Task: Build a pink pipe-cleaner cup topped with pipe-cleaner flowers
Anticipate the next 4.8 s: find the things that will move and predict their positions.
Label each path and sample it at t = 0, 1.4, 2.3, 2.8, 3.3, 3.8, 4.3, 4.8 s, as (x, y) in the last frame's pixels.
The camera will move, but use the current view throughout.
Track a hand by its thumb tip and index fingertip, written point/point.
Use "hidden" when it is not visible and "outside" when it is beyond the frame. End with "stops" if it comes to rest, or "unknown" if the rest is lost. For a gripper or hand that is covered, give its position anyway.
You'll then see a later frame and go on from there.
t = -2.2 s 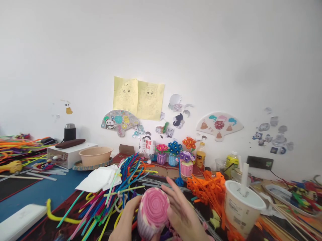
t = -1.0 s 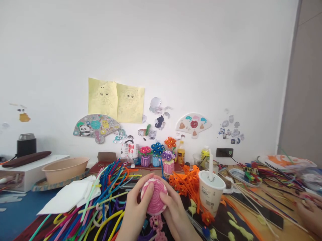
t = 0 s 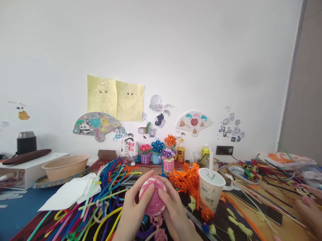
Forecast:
pink pipe-cleaner cup: (153, 196) (150, 200) (156, 189) (158, 186) (152, 189) (156, 192) (157, 193) (158, 190)
right hand: (160, 189)/(156, 180) (156, 193)/(153, 183) (162, 187)/(159, 175) (159, 193)/(164, 176) (159, 190)/(162, 177) (160, 187)/(161, 177) (160, 187)/(160, 178) (165, 182)/(164, 173)

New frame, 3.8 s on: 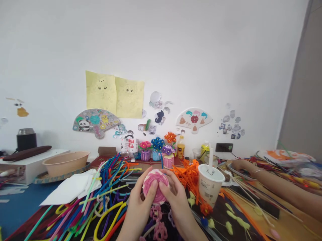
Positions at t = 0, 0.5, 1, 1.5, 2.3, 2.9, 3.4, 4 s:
left hand: (157, 180)/(154, 169) (155, 179)/(154, 170) (154, 178)/(152, 171) (157, 180)/(154, 172) (152, 177)/(146, 168) (155, 177)/(150, 169) (151, 177)/(147, 169) (156, 181)/(154, 177)

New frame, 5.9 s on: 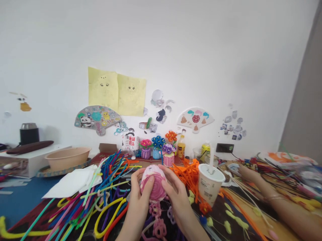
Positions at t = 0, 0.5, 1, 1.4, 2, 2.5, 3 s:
pink pipe-cleaner cup: (154, 183) (155, 187) (153, 188) (150, 185) (154, 187) (153, 188) (155, 190)
left hand: (150, 175)/(146, 172) (154, 178)/(148, 175) (152, 176)/(150, 173) (149, 174)/(149, 172) (154, 176)/(151, 181) (156, 178)/(149, 178) (154, 178)/(149, 182)

